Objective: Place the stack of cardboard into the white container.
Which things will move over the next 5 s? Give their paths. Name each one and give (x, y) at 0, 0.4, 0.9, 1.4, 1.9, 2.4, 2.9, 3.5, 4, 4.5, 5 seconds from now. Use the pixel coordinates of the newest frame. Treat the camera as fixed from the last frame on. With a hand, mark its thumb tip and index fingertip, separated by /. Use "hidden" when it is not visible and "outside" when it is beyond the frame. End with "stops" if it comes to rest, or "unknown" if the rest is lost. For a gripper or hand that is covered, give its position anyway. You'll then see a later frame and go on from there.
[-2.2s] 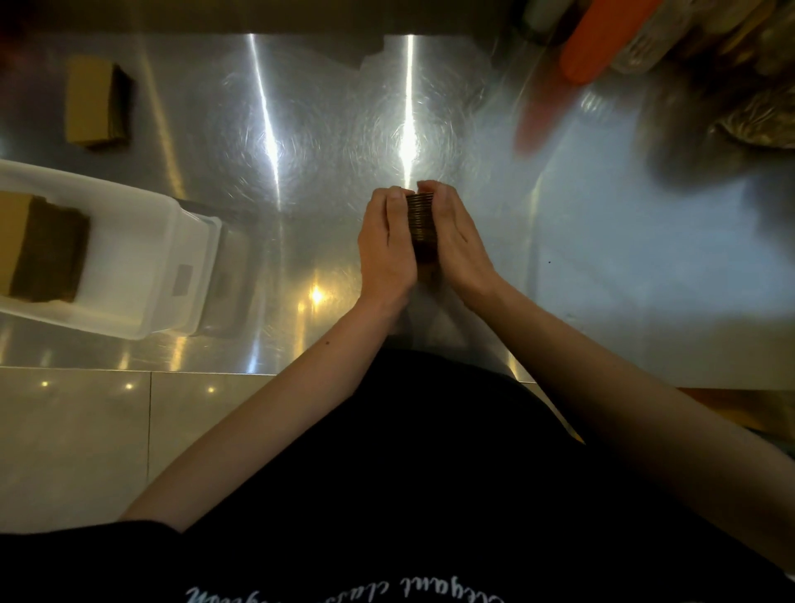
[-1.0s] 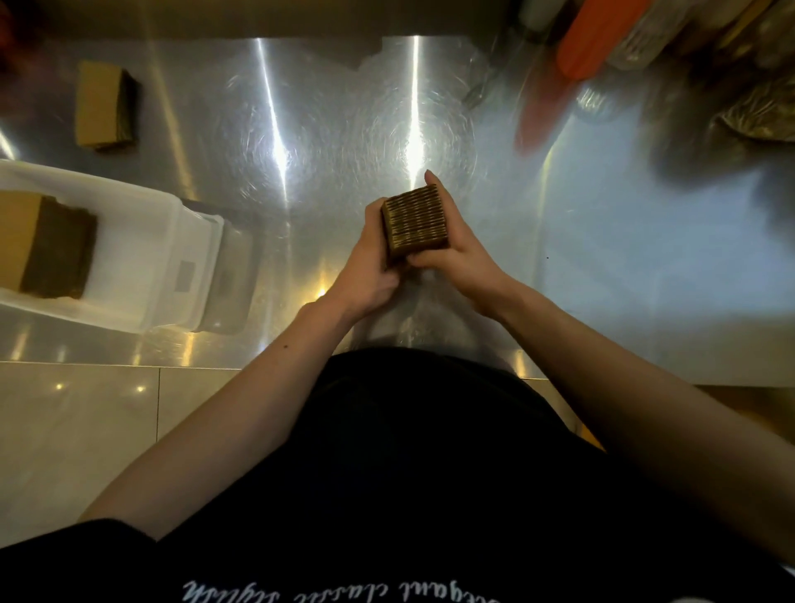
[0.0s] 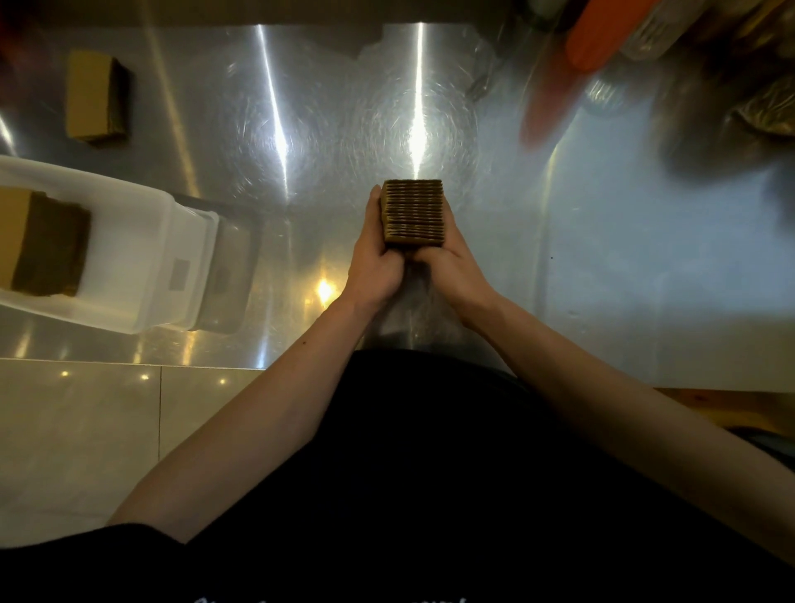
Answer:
stack of brown corrugated cardboard sleeves: (412, 214) (414, 212) (413, 214) (416, 211) (415, 216) (411, 211) (378, 150) (161, 125) outside (21, 136) outside
left hand: (397, 253)/(383, 195) (397, 246)/(391, 192) (394, 252)/(392, 203) (404, 249)/(390, 185) (405, 247)/(396, 197) (394, 239)/(395, 195) (350, 195)/(355, 137) (148, 172)/(127, 101) outside outside/(19, 148) outside/(4, 85)
right hand: (417, 260)/(421, 196) (417, 257)/(423, 198) (411, 246)/(412, 201) (421, 245)/(419, 184) (415, 245)/(414, 191) (409, 237)/(409, 183) (378, 192)/(371, 123) (175, 168)/(137, 78) outside/(18, 110) outside/(47, 118) outside/(31, 84)

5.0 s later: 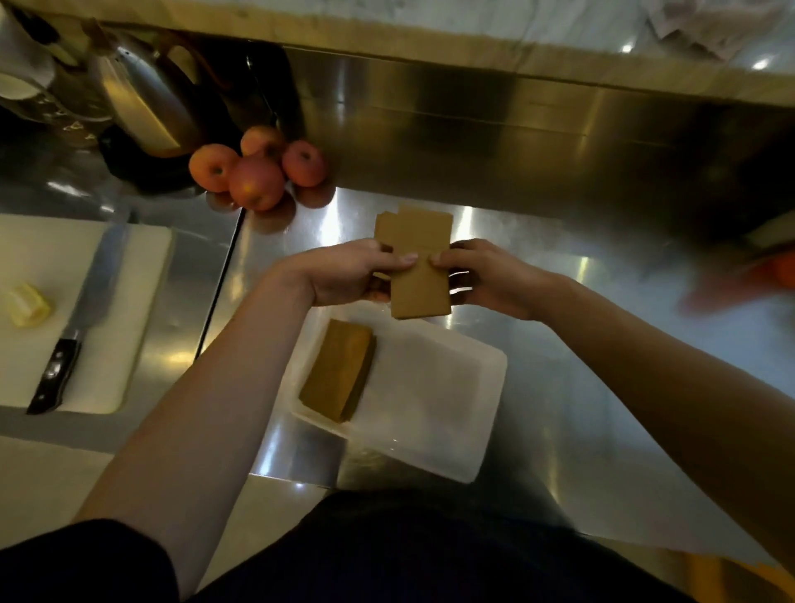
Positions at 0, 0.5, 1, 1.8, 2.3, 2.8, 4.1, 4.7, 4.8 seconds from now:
stack of brown corrugated cardboard sleeves: (421, 264) (401, 237) (398, 245) (395, 229) stops
shorter stack of brown cardboard sleeves: (388, 234) (388, 234) (388, 234) (388, 234) (388, 234) (386, 234) (400, 215) stops
left hand: (417, 255)/(418, 260) (396, 229)/(394, 237) (390, 232)/(388, 239) (391, 214)/(389, 236) (386, 223)/(386, 234) (392, 227)/(381, 230) (391, 255)/(367, 195) stops
right hand: (427, 259)/(426, 258) (407, 233)/(403, 234) (403, 245)/(397, 238) (398, 228)/(393, 229) (394, 227)/(394, 227) (394, 229)/(397, 229) (373, 254)/(389, 209) (379, 261)/(396, 215) (379, 259)/(398, 214)

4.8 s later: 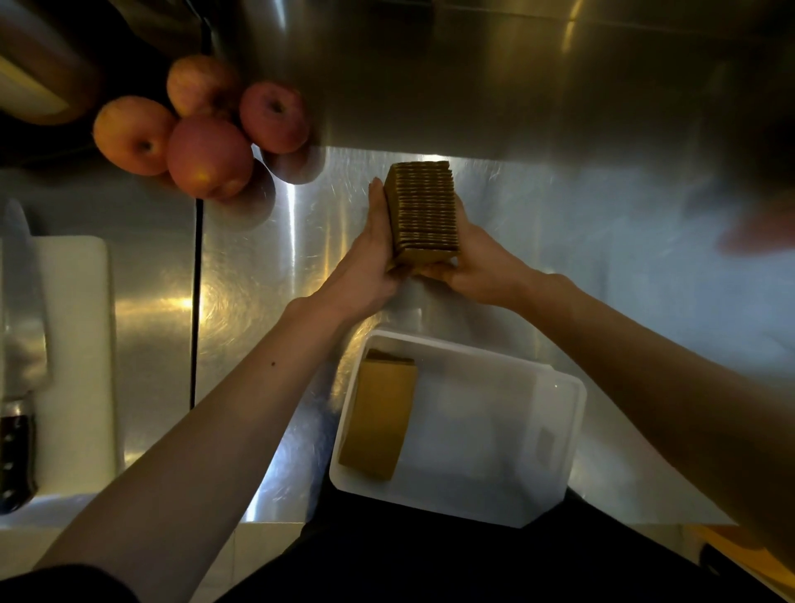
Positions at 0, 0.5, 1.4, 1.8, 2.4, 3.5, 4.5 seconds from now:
stack of brown corrugated cardboard sleeves: (422, 226) (425, 223) (435, 228) (470, 273) (536, 423) (523, 429) (524, 434)
shorter stack of brown cardboard sleeves: (420, 182) (425, 183) (436, 182) (491, 199) hidden hidden hidden
left hand: (427, 258)/(380, 172) (424, 264)/(386, 176) (449, 274)/(429, 197) (478, 334)/(462, 235) (548, 483)/(513, 402) (524, 451)/(507, 429) (530, 459)/(506, 414)
right hand: (407, 265)/(421, 191) (418, 263)/(432, 191) (419, 272)/(433, 188) (474, 307)/(485, 229) (558, 470)/(536, 395) (623, 450)/(622, 418) (594, 433)/(555, 418)

